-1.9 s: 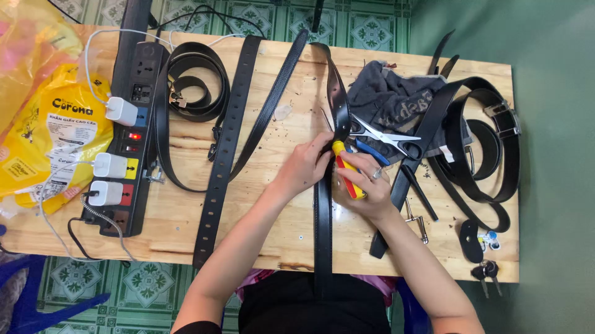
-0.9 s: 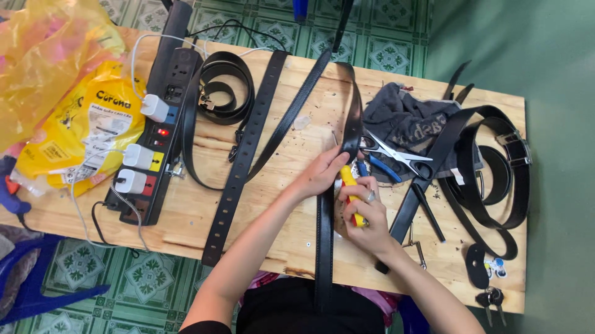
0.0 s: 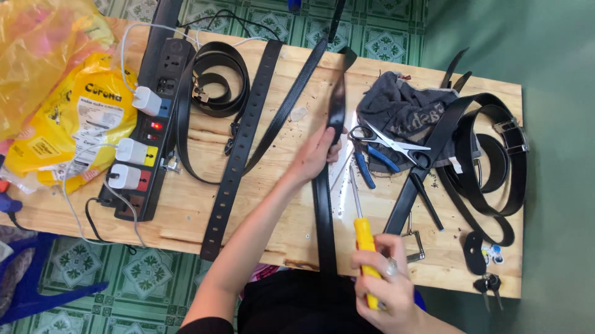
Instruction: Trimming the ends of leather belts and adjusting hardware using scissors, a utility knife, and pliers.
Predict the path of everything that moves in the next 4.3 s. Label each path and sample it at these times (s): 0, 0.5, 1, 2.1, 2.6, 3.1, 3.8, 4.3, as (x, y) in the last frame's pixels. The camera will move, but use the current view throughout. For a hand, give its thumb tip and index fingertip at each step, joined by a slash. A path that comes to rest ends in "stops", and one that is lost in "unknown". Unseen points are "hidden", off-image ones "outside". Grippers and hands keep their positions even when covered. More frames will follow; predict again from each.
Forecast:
yellow and red screwdriver: (364, 239) (397, 152) (382, 161) (368, 182) (366, 186) (368, 180) (363, 166) (360, 174)
black leather belt strap: (322, 162) (337, 162) (333, 153) (320, 162) (316, 163) (316, 161) (330, 171) (329, 175)
left hand: (331, 128)/(346, 135) (337, 130)/(337, 121) (331, 137)/(335, 124) (339, 140)/(335, 128) (335, 140)/(334, 128) (335, 137)/(337, 122) (350, 159)/(361, 150) (352, 159)/(325, 121)
right hand: (355, 276)/(367, 296) (384, 170)/(381, 188) (374, 178)/(372, 193) (360, 206)/(361, 206) (360, 205)/(363, 203) (363, 190)/(361, 196) (355, 177)/(353, 188) (350, 185)/(347, 199)

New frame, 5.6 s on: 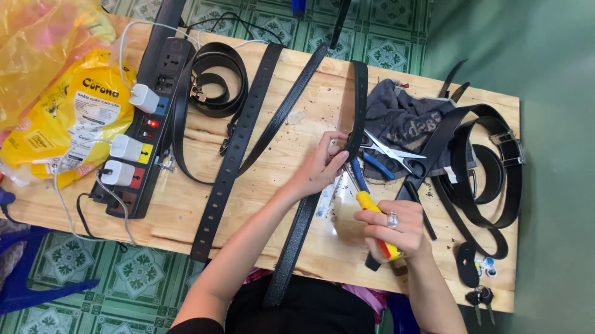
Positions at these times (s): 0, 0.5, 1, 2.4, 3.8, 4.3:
yellow and red screwdriver: (369, 208) (401, 215) (383, 162) (365, 168) stops
left hand: (345, 152)/(349, 138) (330, 136)/(334, 138) (341, 145)/(338, 148) (335, 151)/(329, 157) stops
right hand: (366, 234)/(366, 233) (395, 234)/(400, 243) (373, 174)/(370, 175) (360, 186)/(354, 189) stops

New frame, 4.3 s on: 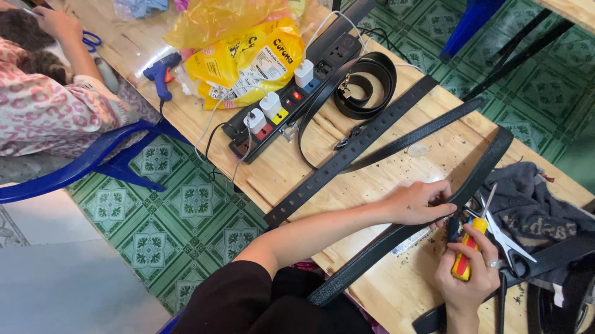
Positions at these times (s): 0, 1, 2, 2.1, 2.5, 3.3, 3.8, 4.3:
yellow and red screwdriver: (475, 236) (476, 236) (476, 236) (475, 236) (476, 235) (484, 239) (466, 252) (484, 251)
black leather belt strap: (430, 217) (431, 216) (431, 217) (431, 217) (431, 216) (426, 216) (421, 208) (427, 203)
left hand: (456, 207)/(445, 207) (456, 208)/(445, 207) (456, 207)/(445, 207) (456, 207)/(445, 208) (456, 205)/(447, 206) (453, 214)/(458, 202) (449, 194)/(460, 182) (456, 191)/(479, 180)
right hand: (457, 247)/(451, 247) (457, 250)/(451, 248) (458, 249)/(452, 248) (457, 249)/(451, 248) (457, 249)/(452, 247) (457, 256)/(453, 256) (453, 275)/(446, 272) (477, 267)/(463, 264)

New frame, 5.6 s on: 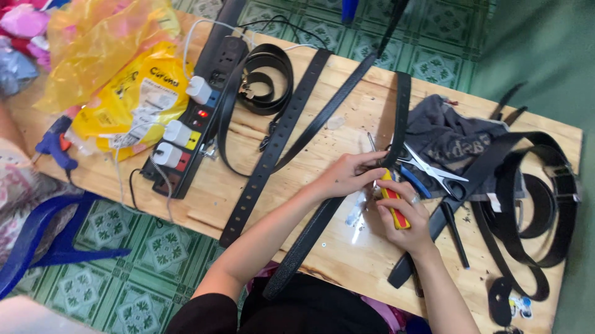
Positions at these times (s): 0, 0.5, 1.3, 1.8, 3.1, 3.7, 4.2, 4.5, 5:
yellow and red screwdriver: (388, 185) (385, 188) (392, 218) (423, 200) (435, 170) stops
black leather belt strap: (355, 186) (355, 185) (349, 185) (338, 181) (347, 179) (347, 180) (348, 181) (347, 181) (343, 185)
left hand: (381, 170)/(389, 153) (378, 164)/(387, 157) (376, 161)/(386, 163) (366, 148)/(365, 151) (364, 147)/(356, 127) (365, 147)/(362, 132) (366, 149)/(364, 133) (365, 148)/(363, 133) (360, 151)/(360, 133)
right hand: (378, 203)/(375, 202) (370, 216)/(372, 218) (371, 242)/(371, 250) (395, 220)/(396, 224) (416, 182)/(414, 178) outside/(382, 333) outside outside (407, 193)/(406, 216)

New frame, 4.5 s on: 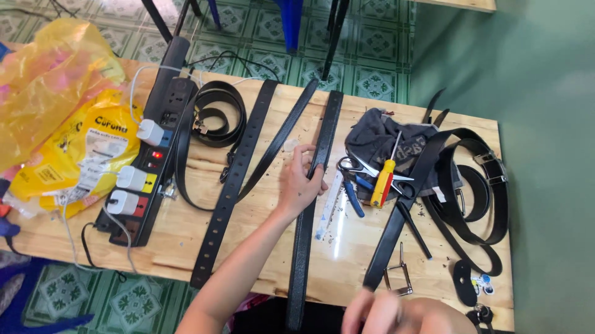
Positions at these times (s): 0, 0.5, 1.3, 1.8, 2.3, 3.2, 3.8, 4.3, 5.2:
black leather belt strap: (310, 197) (306, 201) (310, 197) (316, 193) (315, 193) (319, 197) (320, 197) (324, 196) (327, 194)
left hand: (320, 164)/(316, 151) (316, 167)/(313, 151) (316, 172)/(312, 153) (322, 168)/(321, 159) (322, 166)/(319, 170) (328, 177)/(327, 177) (328, 175)/(328, 175) (329, 176)/(329, 173) (327, 171)/(333, 167)
right hand: (436, 328)/outside (363, 199)/(367, 220) (331, 216)/(343, 225) (333, 215)/(329, 210) (331, 216)/(326, 216) (335, 212)/(332, 200) (333, 212)/(329, 203) (333, 215)/(328, 194) (331, 214)/(327, 193)

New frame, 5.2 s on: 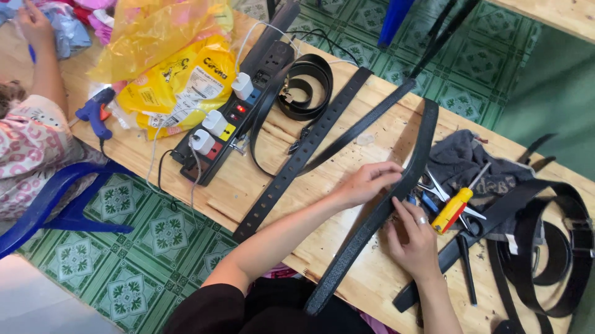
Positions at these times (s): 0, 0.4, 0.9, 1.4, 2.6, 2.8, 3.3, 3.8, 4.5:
black leather belt strap: (392, 200) (389, 202) (394, 200) (391, 203) (392, 203) (392, 202) (389, 203) (371, 197) (369, 202)
left hand: (400, 178)/(407, 176) (395, 174)/(403, 169) (398, 174)/(406, 170) (398, 174)/(404, 173) (402, 174)/(404, 169) (401, 174)/(403, 169) (398, 172)/(406, 169) (389, 159)/(390, 156) (391, 166)/(385, 159)
right hand: (390, 221)/(394, 199) (389, 224)/(400, 197) (393, 229)/(402, 199) (395, 226)/(401, 199) (393, 224)/(396, 199) (392, 224)/(396, 199) (396, 222)/(395, 196) (402, 221)/(395, 205) (397, 225)/(397, 203)

